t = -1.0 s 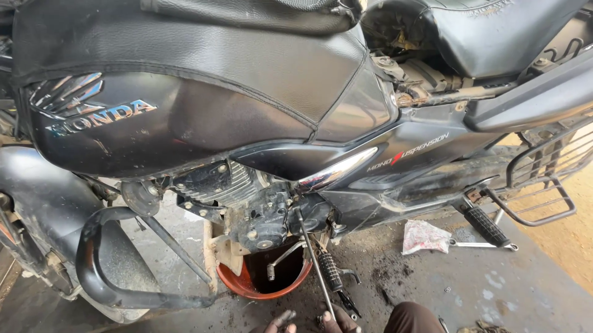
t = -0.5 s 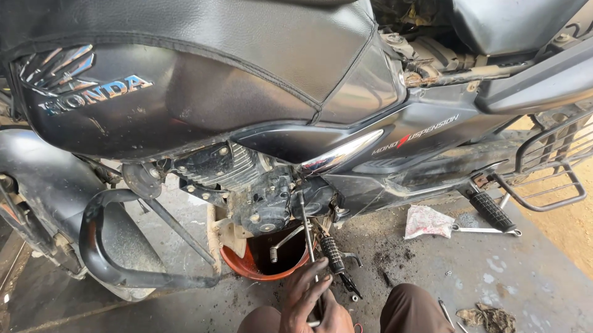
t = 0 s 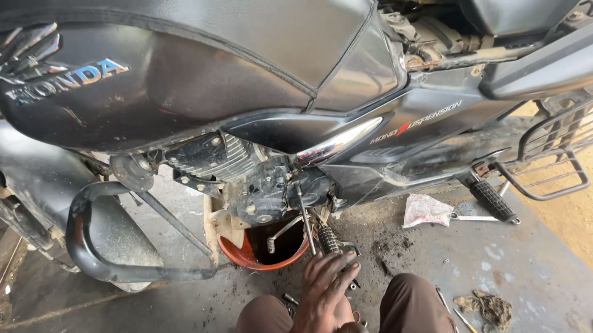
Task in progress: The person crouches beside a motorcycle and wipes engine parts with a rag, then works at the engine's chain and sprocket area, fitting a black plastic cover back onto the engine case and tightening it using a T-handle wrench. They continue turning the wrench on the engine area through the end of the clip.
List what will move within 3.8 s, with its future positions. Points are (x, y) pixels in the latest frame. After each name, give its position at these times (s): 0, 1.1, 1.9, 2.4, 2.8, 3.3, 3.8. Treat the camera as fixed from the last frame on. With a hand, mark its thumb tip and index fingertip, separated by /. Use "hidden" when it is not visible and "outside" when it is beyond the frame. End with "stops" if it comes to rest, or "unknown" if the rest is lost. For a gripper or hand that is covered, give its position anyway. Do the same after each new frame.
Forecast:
metal T-handle wrench: (311, 246) (317, 266) (319, 266) (323, 263) (326, 253) (323, 266) (314, 259)
left hand: (357, 308)/(358, 263) (321, 288)/(314, 271) (307, 283)/(309, 263) (278, 277)/(285, 267) (366, 306)/(367, 260) (380, 300)/(378, 261) (277, 291)/(279, 262)

